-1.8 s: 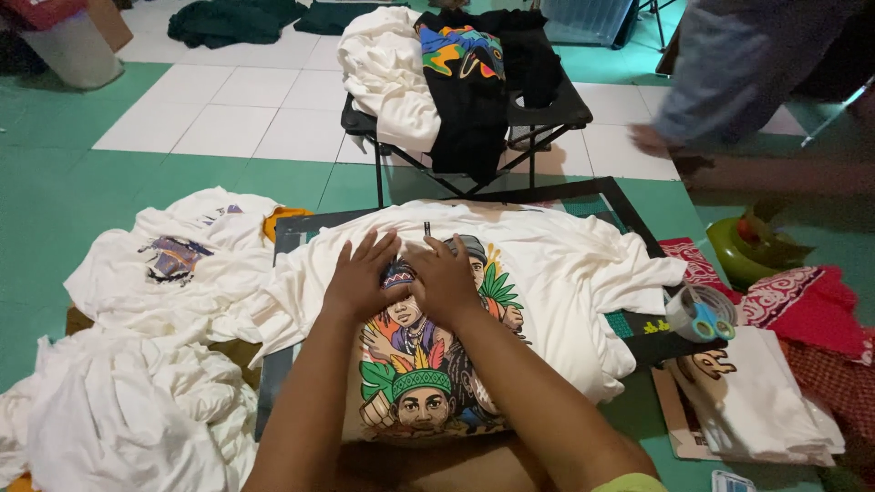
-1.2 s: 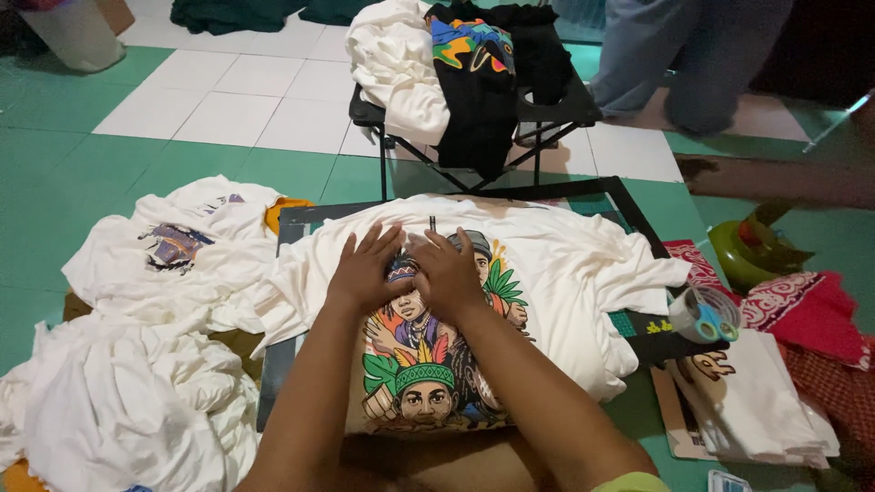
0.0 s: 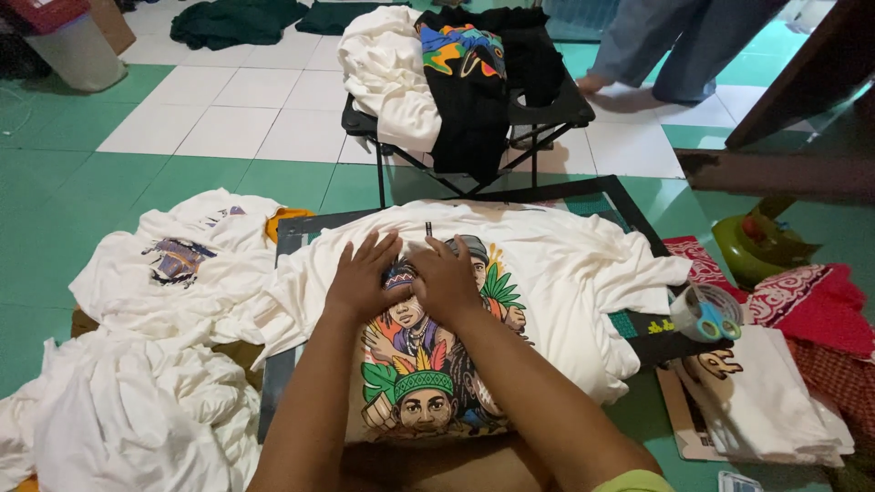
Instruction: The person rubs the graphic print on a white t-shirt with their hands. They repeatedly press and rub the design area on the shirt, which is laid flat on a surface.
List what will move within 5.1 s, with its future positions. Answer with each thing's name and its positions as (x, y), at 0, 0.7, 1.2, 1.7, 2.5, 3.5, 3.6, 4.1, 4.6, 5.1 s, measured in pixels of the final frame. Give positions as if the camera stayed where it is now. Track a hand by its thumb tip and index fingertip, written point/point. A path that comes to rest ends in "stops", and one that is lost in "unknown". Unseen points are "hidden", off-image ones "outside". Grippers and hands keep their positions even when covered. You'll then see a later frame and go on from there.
right hand: (418, 278)/(406, 262) (414, 279)/(405, 262) (414, 283)/(408, 272) (407, 301)/(405, 248) (408, 298)/(405, 259) stops

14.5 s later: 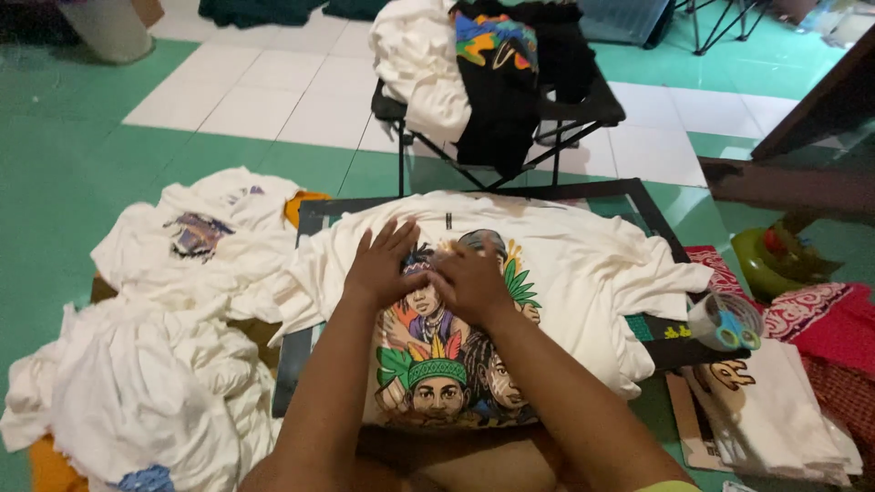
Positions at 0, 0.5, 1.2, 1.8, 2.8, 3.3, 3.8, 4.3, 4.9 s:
right hand: (425, 277)/(432, 264) (427, 277)/(432, 264) (425, 280)/(429, 265) (425, 275)/(431, 251) (425, 278)/(431, 265) (425, 275)/(429, 249) (430, 272)/(433, 252) (426, 273)/(429, 240) (427, 273)/(430, 233)

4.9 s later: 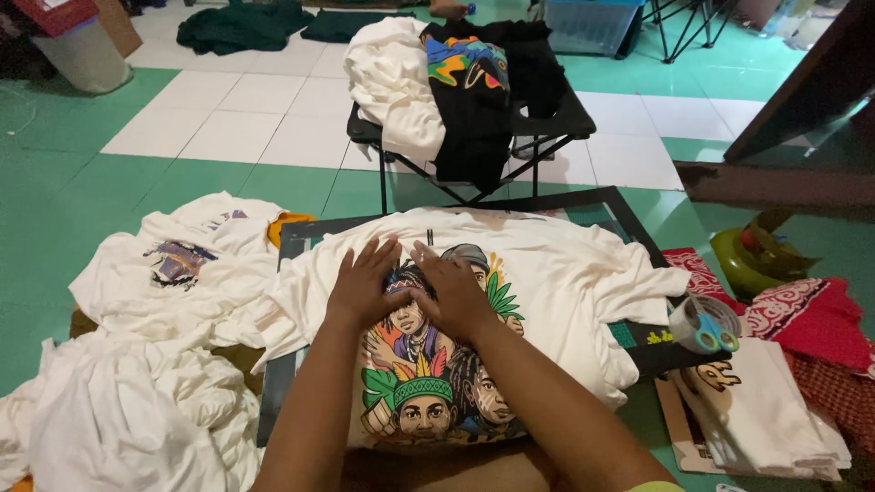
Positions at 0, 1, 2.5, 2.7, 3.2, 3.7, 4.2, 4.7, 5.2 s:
small piece of clear tape: (421, 250) (419, 262) (423, 268) (424, 261) (427, 267) (427, 260) (426, 258) (433, 251) (434, 246)
right hand: (409, 293)/(410, 252) (411, 297)/(411, 273) (407, 295)/(414, 283) (411, 290)/(414, 271) (412, 293)/(418, 280) (412, 290)/(416, 266) (412, 289)/(420, 274) (420, 286)/(426, 246) (414, 284)/(422, 250)

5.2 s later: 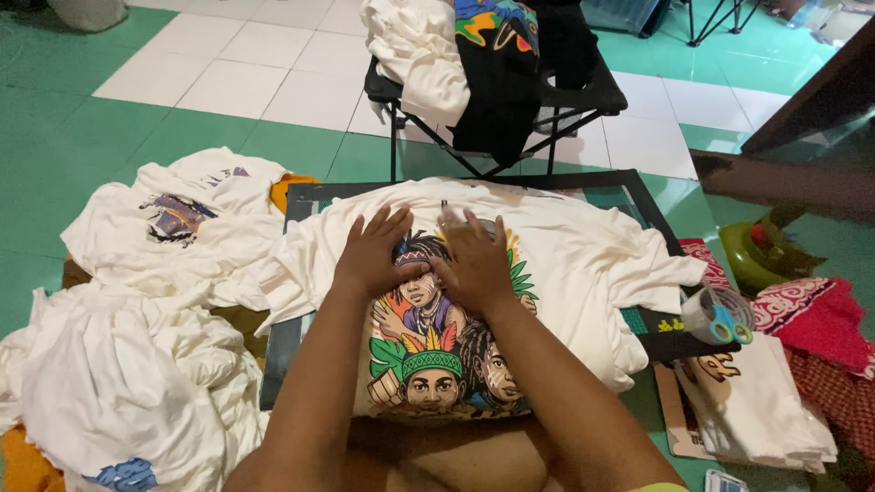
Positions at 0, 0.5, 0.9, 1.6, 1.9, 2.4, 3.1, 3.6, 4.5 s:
small piece of clear tape: (450, 217) (449, 225) (446, 220) (491, 202) (475, 208) (471, 230) (469, 214) (475, 228) (474, 215)
left hand: (429, 271)/(412, 218) (430, 270)/(411, 218) (427, 271)/(411, 217) (435, 266)/(417, 212) (463, 258)/(445, 215) (450, 263)/(439, 213) stops
right hand: (427, 256)/(437, 221) (426, 259)/(438, 232) (428, 259)/(433, 222) (477, 235)/(489, 197) (465, 237)/(468, 201) (442, 258)/(451, 236) (446, 258)/(454, 214) (444, 261)/(456, 232) (449, 250)/(463, 216)

